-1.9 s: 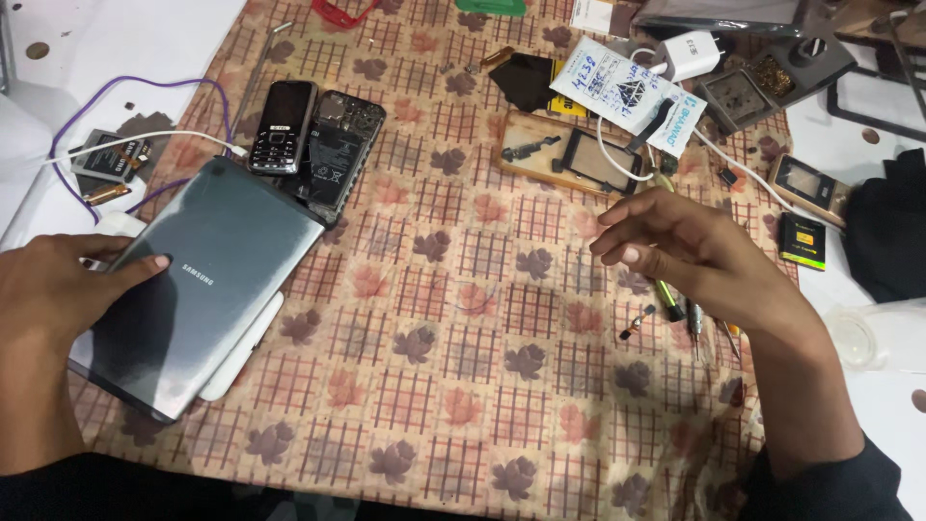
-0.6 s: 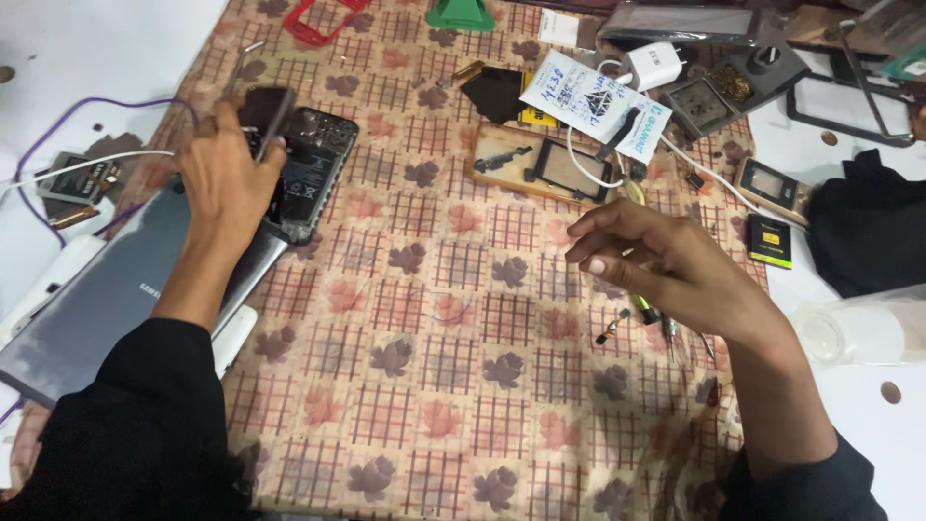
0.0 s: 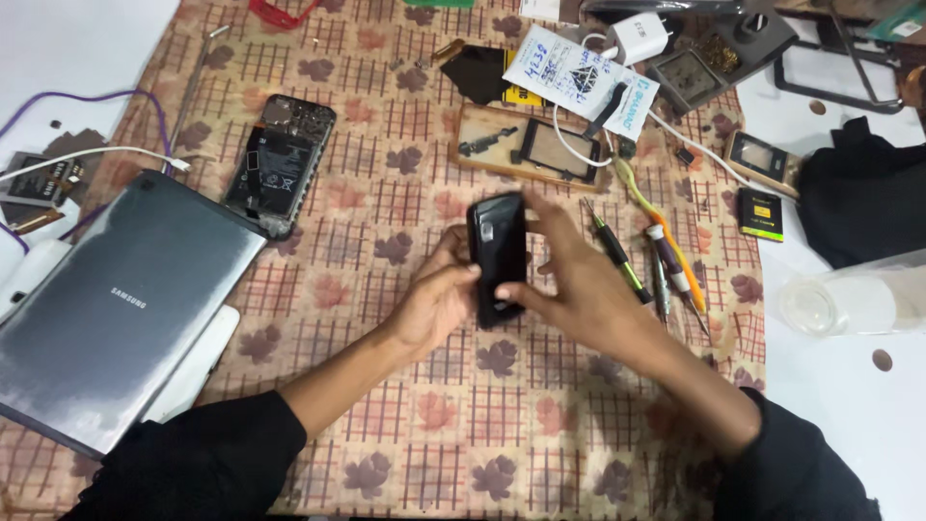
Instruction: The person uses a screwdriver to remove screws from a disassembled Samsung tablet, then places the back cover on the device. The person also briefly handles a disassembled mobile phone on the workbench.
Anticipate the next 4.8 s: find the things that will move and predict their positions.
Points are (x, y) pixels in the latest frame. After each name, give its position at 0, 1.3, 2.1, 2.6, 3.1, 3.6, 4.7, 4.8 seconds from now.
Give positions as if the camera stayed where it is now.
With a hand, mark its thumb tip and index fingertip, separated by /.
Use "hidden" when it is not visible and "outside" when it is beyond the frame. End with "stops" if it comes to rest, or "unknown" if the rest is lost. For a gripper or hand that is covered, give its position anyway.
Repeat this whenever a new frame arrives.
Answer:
black keypad phone: (498, 259) (493, 274) (487, 290) (498, 297) (487, 295) (482, 299) (491, 298) (490, 299)
black phone back cover: (501, 258) (487, 270) (484, 283) (498, 253) (643, 217) (664, 228) stops
red phone battery: hidden hidden hidden (509, 310) (491, 313) stops
left hand: (475, 269)/(484, 234) (518, 326)/(458, 214) (501, 332)/(446, 226) (504, 334)/(458, 222) (485, 293)/(490, 252) (478, 269)/(484, 269) (478, 259)/(479, 282) (478, 259)/(480, 281)
right hand: (501, 299)/(530, 193) (534, 349)/(514, 254) (532, 358)/(510, 266) (566, 306)/(547, 232) (729, 227)/(700, 191) (742, 204)/(738, 174) (500, 349)/(487, 309) (496, 348)/(487, 321)

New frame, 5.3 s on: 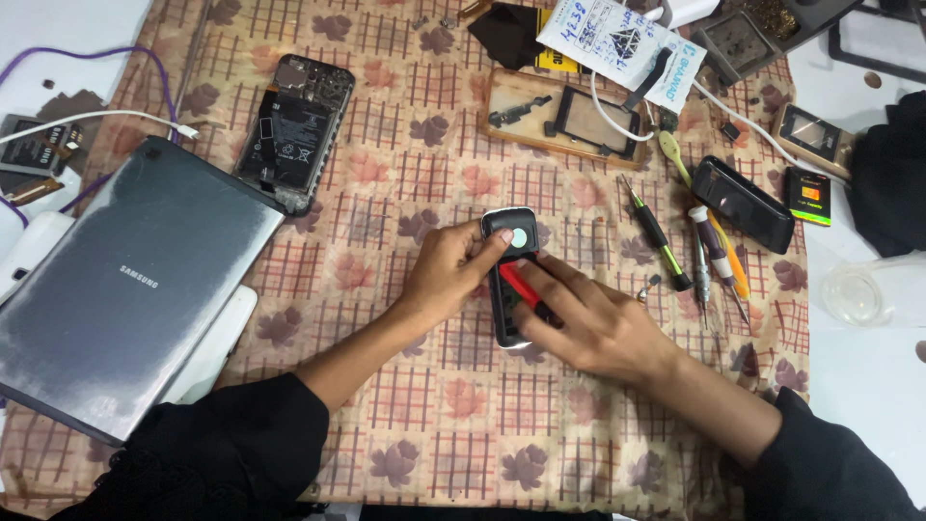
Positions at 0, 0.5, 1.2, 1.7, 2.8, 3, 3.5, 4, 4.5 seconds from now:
black keypad phone: (514, 278) (512, 276) (531, 295) (529, 313) (541, 302) (540, 301) (540, 274) (553, 288) (531, 267)
red phone battery: (525, 289) (718, 197) (738, 188) (753, 181) stops
green and black screwdriver: (655, 236) (655, 236) (655, 236) (655, 236) (636, 212) (632, 208) (644, 226) stops
left hand: (508, 236)/(508, 248) (507, 239)/(508, 216) (523, 295)/(525, 228) (522, 306)/(519, 251) (542, 300)/(544, 228) (541, 300)/(540, 230) (530, 276)/(538, 220) (535, 315)/(558, 262) (504, 258)/(523, 195)
right hand: (542, 307)/(530, 301) (734, 196)/(727, 158) (727, 200)/(706, 182) (662, 215)/(667, 197) (631, 209)/(619, 182) (620, 240)/(613, 227) (552, 329)/(560, 323) (523, 358)/(541, 335) (584, 318)/(582, 320)

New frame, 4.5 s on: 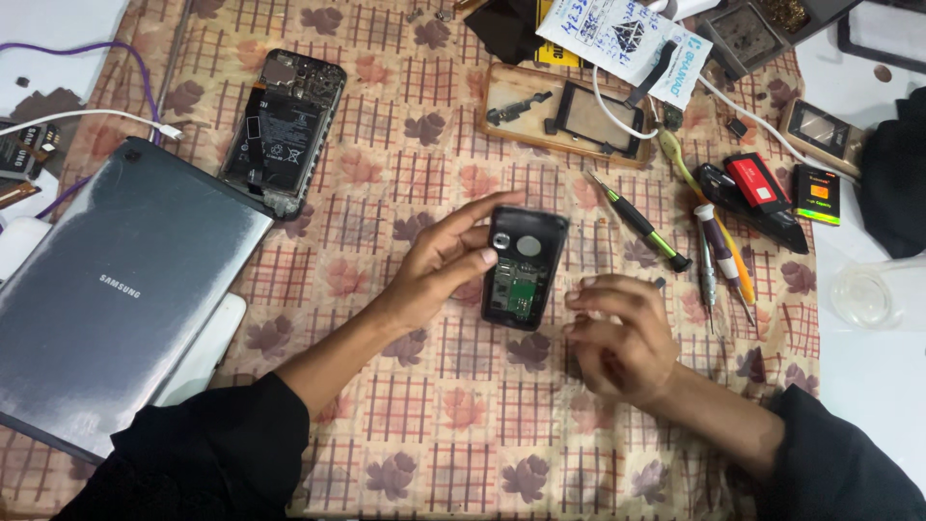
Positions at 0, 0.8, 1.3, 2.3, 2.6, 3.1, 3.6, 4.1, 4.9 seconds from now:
black keypad phone: (522, 268) (520, 268) (513, 272) (525, 272) (514, 272) (515, 276) (513, 277) (514, 265) (494, 258)
left hand: (495, 259)/(513, 193) (501, 254)/(508, 189) (498, 245)/(504, 186) (519, 291)/(506, 181) (521, 305)/(489, 185) (526, 319)/(493, 186) (520, 323)/(497, 191) (510, 271)/(482, 186) (477, 285)/(461, 169)
right hand: (577, 319)/(575, 322) (555, 289)/(561, 273) (534, 317)/(538, 312) (529, 353)/(543, 335) (535, 346)/(542, 327) (554, 336)/(560, 326) (556, 335)/(563, 321) (536, 334)/(538, 307) (715, 229)/(735, 234)

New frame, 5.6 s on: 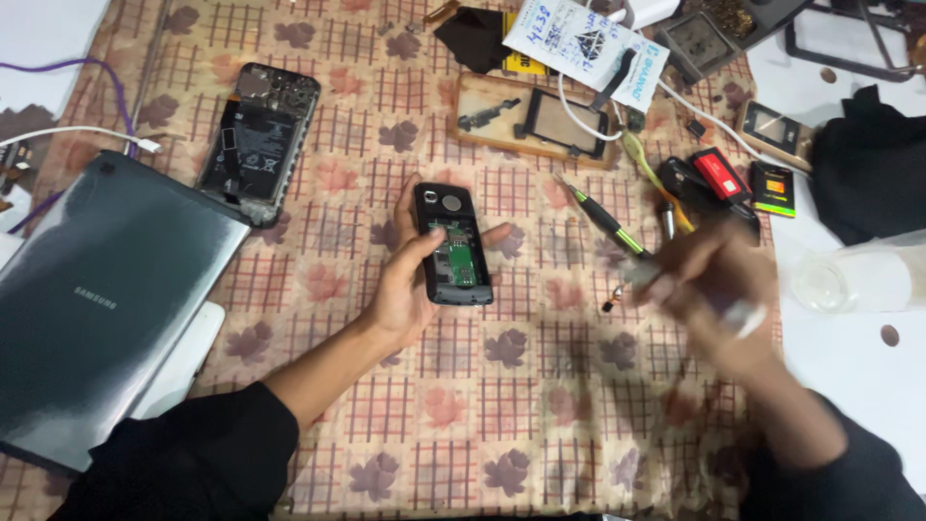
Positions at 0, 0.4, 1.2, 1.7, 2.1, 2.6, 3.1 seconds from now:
purple and white screwdriver: (702, 297) (547, 397) (546, 394) (540, 392) (541, 397) (532, 398) (522, 380)
left hand: (438, 232)/(422, 169) (416, 211)/(415, 169) (422, 212)/(415, 167) (422, 214)/(423, 173) (417, 217)/(428, 178) (415, 220)/(421, 179) (409, 226)/(400, 180)
right hand: (663, 286)/(676, 278) (543, 393)/(521, 362) (542, 389)/(519, 367) (531, 389)/(513, 368) (532, 398)/(510, 374) (522, 399)/(505, 376) (507, 387)/(497, 367)

